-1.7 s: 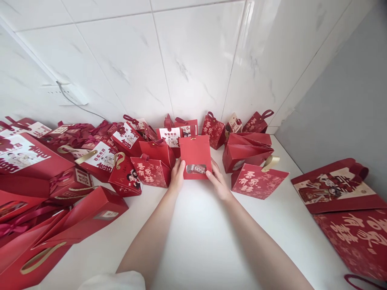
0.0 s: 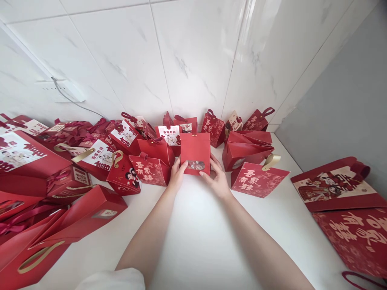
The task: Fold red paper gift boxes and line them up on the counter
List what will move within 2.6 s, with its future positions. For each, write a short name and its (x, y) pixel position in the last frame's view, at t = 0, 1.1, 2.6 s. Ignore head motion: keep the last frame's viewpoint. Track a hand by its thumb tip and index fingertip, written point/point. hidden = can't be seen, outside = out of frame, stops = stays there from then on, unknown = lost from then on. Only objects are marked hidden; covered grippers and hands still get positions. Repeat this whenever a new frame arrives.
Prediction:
red window gift box with dark red strap: (195, 154) (198, 154) (184, 208)
left hand: (187, 161)/(188, 153) (179, 159)/(190, 156) (182, 174)/(169, 179)
right hand: (202, 172)/(206, 156) (209, 168)/(212, 155) (206, 224)/(199, 238)

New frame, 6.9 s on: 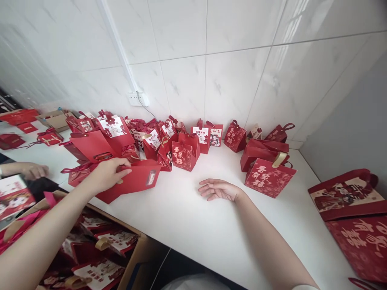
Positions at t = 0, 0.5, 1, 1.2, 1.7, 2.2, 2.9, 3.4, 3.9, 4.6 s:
red window gift box with gold strap: (175, 175) (199, 174) (203, 165) (205, 167) (207, 171) (208, 174) stops
right hand: (210, 186)/(202, 185) (219, 170)/(214, 164) (217, 168)/(214, 164) (219, 166)/(214, 166) (220, 168)/(216, 167) (224, 169)/(221, 163) (214, 172)/(212, 160) (212, 172)/(211, 160) stops

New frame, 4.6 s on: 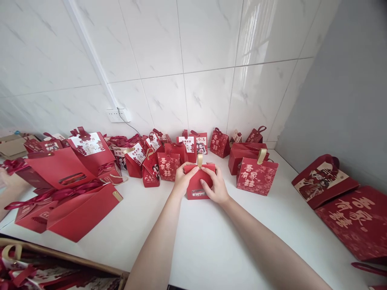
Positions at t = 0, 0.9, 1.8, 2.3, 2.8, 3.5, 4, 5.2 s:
red window gift box with gold strap: (199, 181) (207, 164) (206, 163) (208, 163) (207, 163) (207, 163) (207, 162) (213, 168)
left hand: (198, 168)/(195, 168) (195, 166)/(196, 165) (197, 164)/(201, 167) (205, 173)/(204, 167) (206, 174)/(203, 167) (200, 167)/(203, 169) (199, 166)/(203, 166) unknown
right hand: (203, 180)/(202, 168) (217, 165)/(218, 160) (218, 163)/(211, 168) (219, 162)/(212, 166) (211, 169)/(210, 168) (216, 163)/(210, 168) (218, 162)/(211, 167) (224, 176)/(220, 179)

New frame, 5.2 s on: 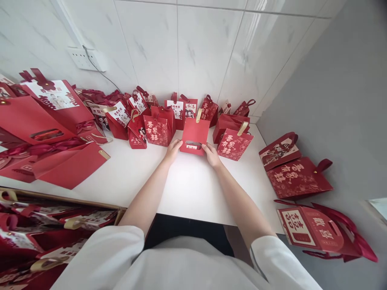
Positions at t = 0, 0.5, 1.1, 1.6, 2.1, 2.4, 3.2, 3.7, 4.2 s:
right hand: (204, 144)/(200, 146) (206, 142)/(206, 148) (195, 151)/(197, 137) (202, 143)/(203, 145) (201, 143)/(198, 148) (203, 141)/(197, 145) (202, 142)/(196, 143) stops

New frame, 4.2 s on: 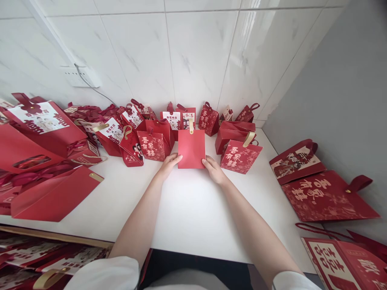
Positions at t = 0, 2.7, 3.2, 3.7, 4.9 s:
left hand: (182, 156)/(186, 157) (183, 156)/(184, 158) (182, 156)/(183, 158) (184, 161)/(185, 156) (188, 159)/(186, 148)

